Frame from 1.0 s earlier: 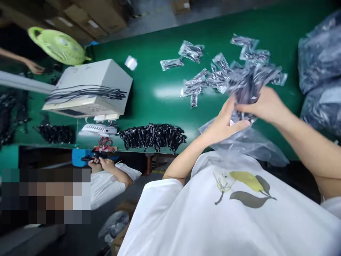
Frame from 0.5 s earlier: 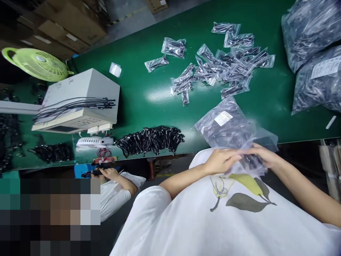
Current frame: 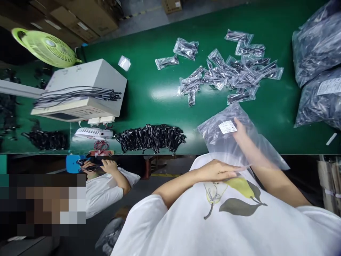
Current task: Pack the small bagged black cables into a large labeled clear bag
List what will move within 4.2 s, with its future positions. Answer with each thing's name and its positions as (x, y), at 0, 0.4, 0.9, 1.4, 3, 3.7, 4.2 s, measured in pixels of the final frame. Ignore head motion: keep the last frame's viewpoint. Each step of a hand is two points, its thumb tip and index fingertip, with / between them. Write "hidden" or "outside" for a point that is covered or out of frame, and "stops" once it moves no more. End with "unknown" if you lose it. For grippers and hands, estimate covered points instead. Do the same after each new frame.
large labeled clear plastic bag: (235, 139) (232, 138) (227, 131) stops
bunch of bagged black cables: hidden hidden hidden hidden (243, 62) (216, 77) (214, 83)
left hand: (236, 175)/(245, 169) (207, 110)/(209, 112) (194, 103)/(192, 100) (197, 91)/(198, 89) (207, 82)/(211, 77) (207, 103)/(212, 99) (210, 87)/(207, 88)

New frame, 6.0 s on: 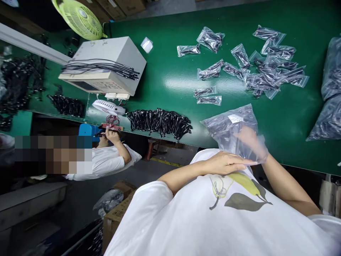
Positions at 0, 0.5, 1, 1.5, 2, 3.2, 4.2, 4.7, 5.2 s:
large labeled clear plastic bag: (234, 132) (233, 133) (233, 136) (233, 136) (233, 136) (233, 136) (234, 126) (233, 134) (226, 135)
bunch of bagged black cables: (207, 96) (207, 96) (207, 96) (203, 97) (199, 96) (209, 94) (302, 116) (245, 145) hidden
left hand: (248, 168)/(259, 163) (240, 163)/(253, 165) (215, 102)/(217, 104) (208, 92)/(198, 96) (199, 92)/(194, 90) (203, 93)/(200, 90) (234, 125)/(235, 118) (239, 165)/(246, 163) (220, 156)/(231, 156)

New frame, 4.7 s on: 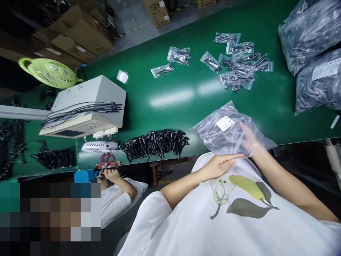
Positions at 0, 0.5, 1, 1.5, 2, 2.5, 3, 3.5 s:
large labeled clear plastic bag: (228, 131) (222, 134) (226, 127) stops
bunch of bagged black cables: (234, 80) (234, 80) (239, 73) (260, 85) (258, 85) (243, 75) (260, 84) (261, 85)
small bunch of bagged black cables: hidden hidden hidden (233, 85) (232, 89) (219, 85) (232, 87) (234, 90)
left hand: (241, 162)/(247, 157) (220, 160)/(231, 156) (239, 91)/(242, 86) (233, 91)/(236, 87) (238, 89)/(236, 91) (223, 89)/(218, 86) (232, 93)/(226, 91) (234, 93)/(233, 93)
right hand: (236, 123)/(231, 130) (247, 149)/(240, 149) (246, 82)/(243, 76) (259, 92)/(259, 97) (252, 85)/(251, 91) (245, 81)/(246, 65) (256, 88)/(267, 74) (256, 90)/(255, 90)

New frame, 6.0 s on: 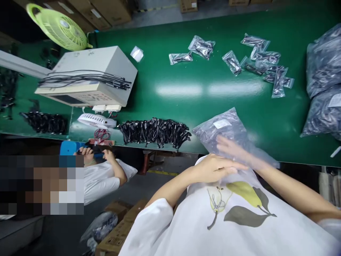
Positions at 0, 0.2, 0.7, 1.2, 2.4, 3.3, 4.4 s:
bunch of bagged black cables: (279, 80) (279, 80) (281, 79) (271, 89) (275, 88) (276, 102) (336, 120)
small bunch of bagged black cables: (253, 66) (253, 66) (253, 66) (256, 67) (253, 86) (256, 99) hidden
left hand: (236, 171)/(246, 170) (235, 180)/(245, 181) (269, 89)/(270, 91) (258, 68)/(259, 64) (264, 79)/(261, 83) (273, 96)/(266, 99) (269, 165)/(269, 135)
right hand: (215, 147)/(211, 142) (264, 176)/(251, 170) (279, 85)/(283, 81) (284, 83)/(279, 81) (272, 87)/(271, 88) (271, 106)/(269, 105) (308, 124)/(318, 119)

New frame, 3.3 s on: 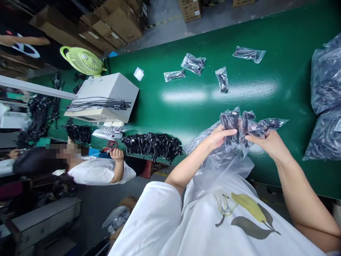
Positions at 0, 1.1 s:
large labeled clear plastic bag: (218, 158) (214, 150)
bunch of bagged black cables: (256, 129) (293, 187)
left hand: (239, 131)/(239, 130) (221, 211)/(227, 177)
right hand: (244, 137)/(247, 132) (258, 177)/(273, 171)

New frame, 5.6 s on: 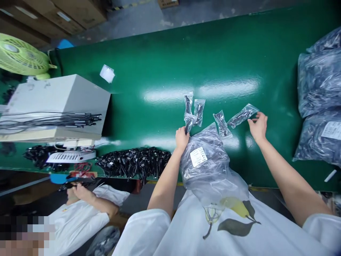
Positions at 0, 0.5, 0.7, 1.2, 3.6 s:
small bagged black cable: (189, 124) (182, 133) (182, 129) (179, 118) hidden
small bagged black cable: (189, 104) (189, 104) (189, 104) (176, 110) hidden
small bagged black cable: (222, 124) (222, 124) (216, 120) (195, 109) hidden
small bagged black cable: (243, 116) (231, 115) (220, 119) (199, 110) hidden
left hand: (188, 133)/(186, 128) (182, 137)/(183, 127) (181, 133)/(184, 125) (177, 112)/(172, 108) (198, 244)/(203, 219)
right hand: (248, 120)/(252, 112) (226, 122)/(230, 120) (219, 126)/(222, 123) (197, 116)/(202, 113) (212, 187)/(212, 182)

